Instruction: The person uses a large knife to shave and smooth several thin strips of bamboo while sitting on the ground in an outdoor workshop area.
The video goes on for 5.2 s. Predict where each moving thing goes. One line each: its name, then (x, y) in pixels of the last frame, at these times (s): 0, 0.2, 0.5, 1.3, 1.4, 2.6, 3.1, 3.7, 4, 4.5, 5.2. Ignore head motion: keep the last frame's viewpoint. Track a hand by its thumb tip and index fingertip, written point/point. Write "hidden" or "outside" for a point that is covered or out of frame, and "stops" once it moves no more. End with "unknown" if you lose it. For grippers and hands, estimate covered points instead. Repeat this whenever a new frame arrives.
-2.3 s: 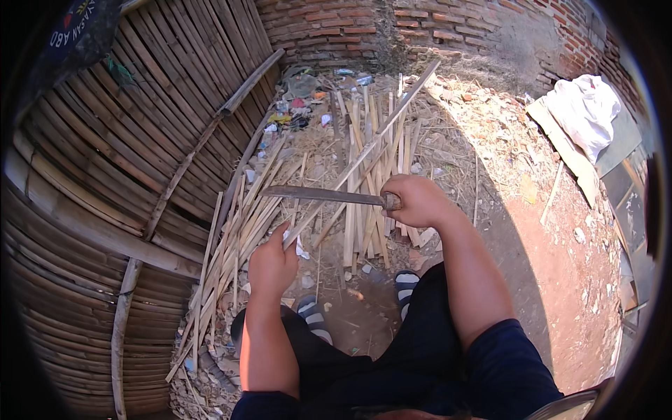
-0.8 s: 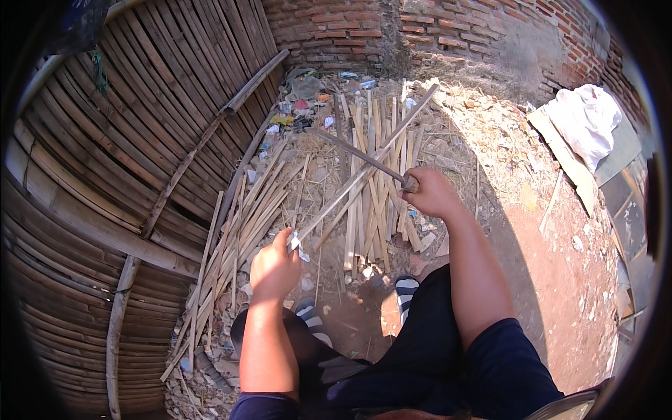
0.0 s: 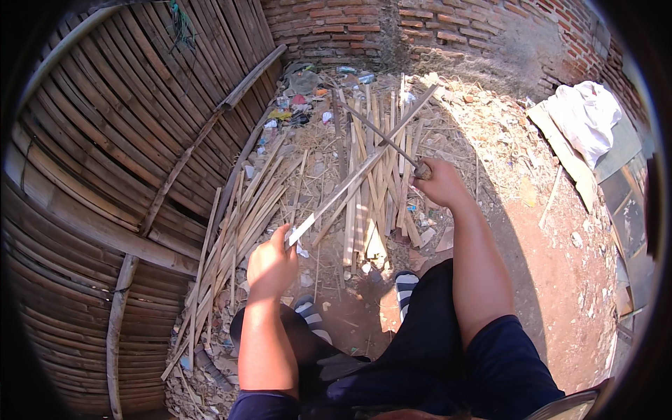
large knife with wooden handle: (387, 140) (353, 178) (350, 167) (387, 134) (377, 154) (405, 133) (466, 196) (458, 198) stops
thin grayish bamboo strip: (365, 166) (370, 167) (363, 159) (363, 158) (365, 161) (335, 147) hidden hidden hidden hidden hidden
left hand: (294, 247)/(286, 227) (299, 246)/(292, 225) (289, 244)/(283, 227) (289, 244)/(282, 225) (294, 244)/(287, 226) (303, 218)/(285, 202) (320, 263)/(309, 222) (323, 364)/(328, 314) (324, 365)/(331, 315) (325, 363)/(327, 313) (297, 314)/(273, 278)
right hand: (408, 186)/(415, 177) (394, 208)/(397, 190) (394, 200)/(398, 183) (414, 184)/(421, 174) (411, 193)/(417, 179) (421, 179)/(428, 167) (435, 166)/(443, 162) (425, 170)/(433, 165) (418, 163)/(426, 159) (424, 170)/(430, 164) (427, 172)/(430, 165)

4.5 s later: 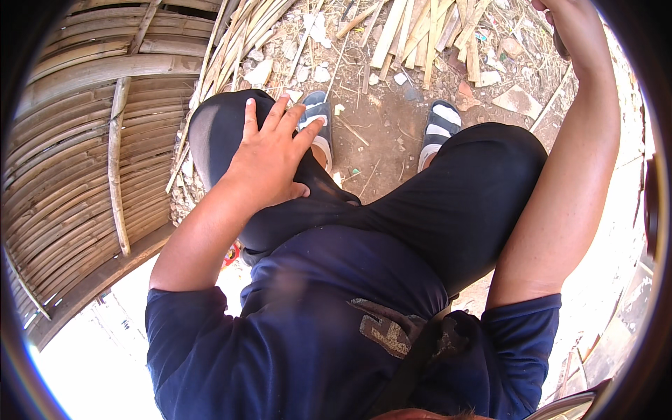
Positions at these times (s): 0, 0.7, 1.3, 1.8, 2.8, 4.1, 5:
large knife with wooden handle: (561, 42) (559, 44) hidden outside hidden outside outside
long pale bamboo strip: hidden hidden hidden (232, 53) (225, 48) outside outside
left hand: (298, 187)/(317, 119) (262, 114)/(227, 61) (265, 191)/(259, 189) (241, 140)/(228, 140) (215, 132)/(213, 130) (241, 20)/(225, 5) (228, 36)/(213, 22)
right hand: outside outside outside outside outside outside (428, 0)/outside

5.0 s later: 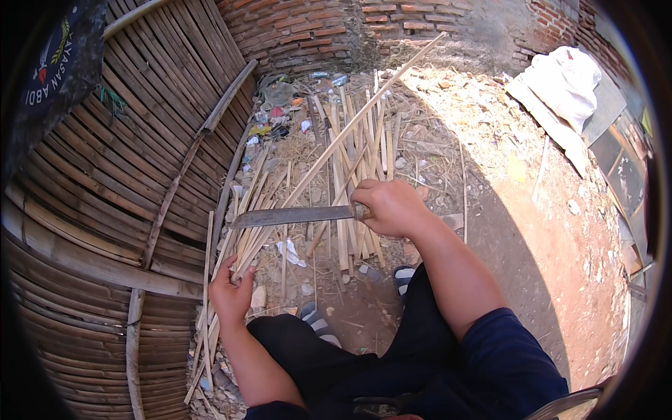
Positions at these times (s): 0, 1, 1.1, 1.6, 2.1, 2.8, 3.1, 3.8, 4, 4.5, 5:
large knife with wooden handle: (307, 214) (299, 215) (294, 241) (291, 247) (294, 218) (331, 153) (300, 239) (305, 238) (371, 125) (310, 205) (305, 215)
long pale bamboo strip: (334, 145) (341, 150) (348, 154) (335, 151) (330, 162) (328, 158) (350, 150) (352, 144) (346, 148) (348, 150) (326, 155)
left hand: (250, 272)/(234, 260) (305, 263)/(282, 243) (311, 266)/(288, 245) (314, 268)/(294, 244) (320, 267)/(301, 246) (311, 274)/(293, 248) (322, 272)/(303, 247) (310, 272)/(289, 250) (309, 270)/(281, 247) (303, 270)/(274, 246) (304, 263)/(278, 241)
right hand: (366, 219)/(360, 204) (359, 218)/(356, 205) (356, 231)/(347, 219) (350, 235)/(339, 221) (353, 220)/(349, 207) (375, 187)/(380, 177) (356, 233)/(353, 218) (357, 233)/(356, 218) (390, 172)/(397, 162) (362, 219)/(365, 203) (361, 223)/(361, 207)

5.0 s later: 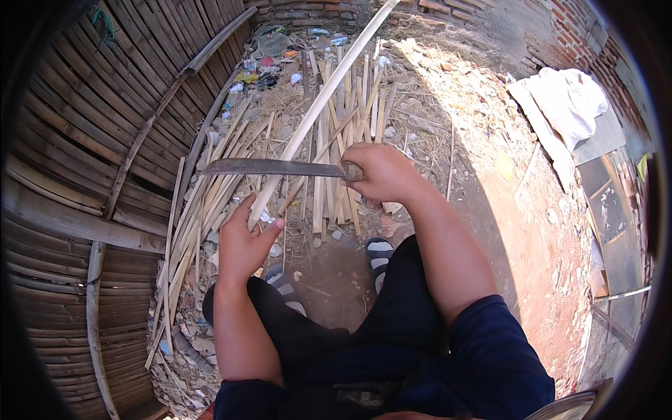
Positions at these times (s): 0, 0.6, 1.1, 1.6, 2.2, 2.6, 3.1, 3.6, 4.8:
large knife with wooden handle: (288, 168) (286, 168) (355, 86) (408, 64) (385, 76) (292, 184) (324, 113) (372, 82) (274, 204)
long pale bamboo strip: (317, 107) (337, 105) (330, 105) (337, 102) (341, 111) (347, 125) (347, 99) (340, 109) (327, 103)
left hand: (279, 222)/(252, 194) (284, 227)/(260, 200) (274, 230)/(250, 205) (272, 228)/(247, 202) (283, 232)/(256, 203) (285, 230)/(252, 200) (291, 227)/(258, 196) (289, 235)/(245, 190) (311, 223)/(281, 196)
right hand: (348, 184)/(351, 167) (346, 184)/(349, 165) (382, 142)/(391, 131) (401, 125)/(409, 121) (393, 134)/(400, 128) (354, 188)/(355, 172) (374, 152)/(376, 136) (387, 136)/(396, 127) (336, 205)/(326, 189)

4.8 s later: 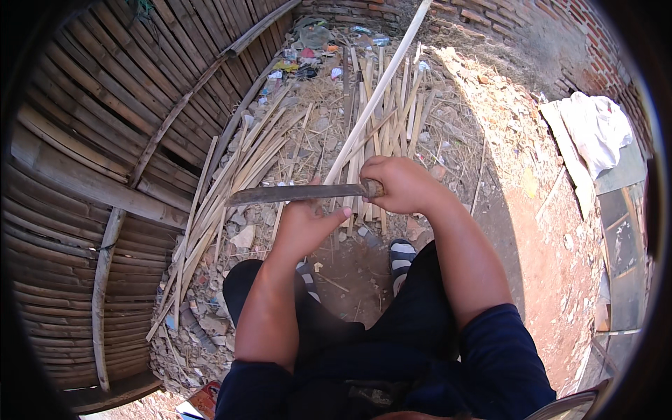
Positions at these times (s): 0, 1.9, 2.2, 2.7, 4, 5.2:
long pale bamboo strip: (374, 100) (365, 102) (354, 97) (359, 98) (385, 108) (395, 102)
left hand: (345, 215)/(317, 184) (338, 212)/(292, 179) (339, 206)/(289, 176) (340, 209)/(292, 179) (337, 213)/(295, 177) (332, 219)/(302, 188)
right hand: (372, 200)/(364, 182) (373, 199)/(369, 183) (364, 201)/(365, 186) (366, 195)/(368, 182) (379, 198)/(380, 180) (381, 191)/(383, 173)

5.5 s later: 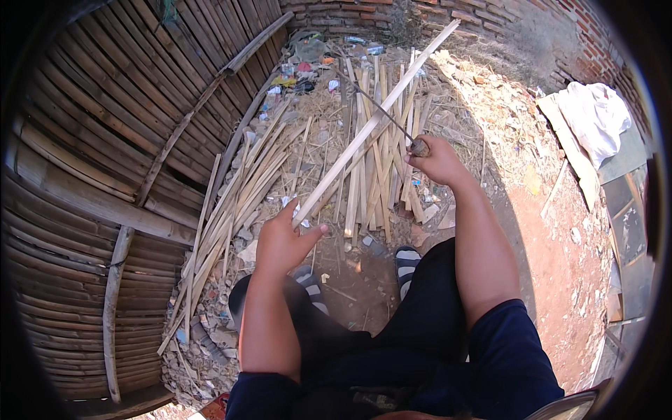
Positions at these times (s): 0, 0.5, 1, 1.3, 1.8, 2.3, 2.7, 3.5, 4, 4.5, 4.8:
large knife with wooden handle: (380, 108) (371, 124) (319, 193) (397, 94) (399, 95) (351, 145) (345, 163) (326, 184) (347, 149) (433, 94) (459, 92)
long pale bamboo strip: (375, 119) (384, 115) (391, 110) (379, 109) (384, 104) (398, 116) (402, 121) (398, 125) (406, 123) (408, 144) (417, 142)
left hand: (325, 232)/(294, 204) (323, 234)/(295, 206) (327, 233)/(299, 203) (322, 226)/(289, 196) (317, 229)/(283, 191) (320, 234)/(288, 193) (325, 232)/(293, 191) (326, 232)/(287, 188) (335, 230)/(294, 184) (319, 232)/(289, 188) (318, 233)/(289, 192)
right hand: (403, 163)/(411, 155) (397, 170)/(401, 157) (381, 196)/(381, 178) (413, 149)/(421, 140) (411, 156)/(415, 148) (402, 181)/(402, 165) (397, 189)/(398, 171) (381, 197)/(384, 181) (396, 181)/(399, 166) (423, 142)/(430, 142) (432, 126)/(436, 128)

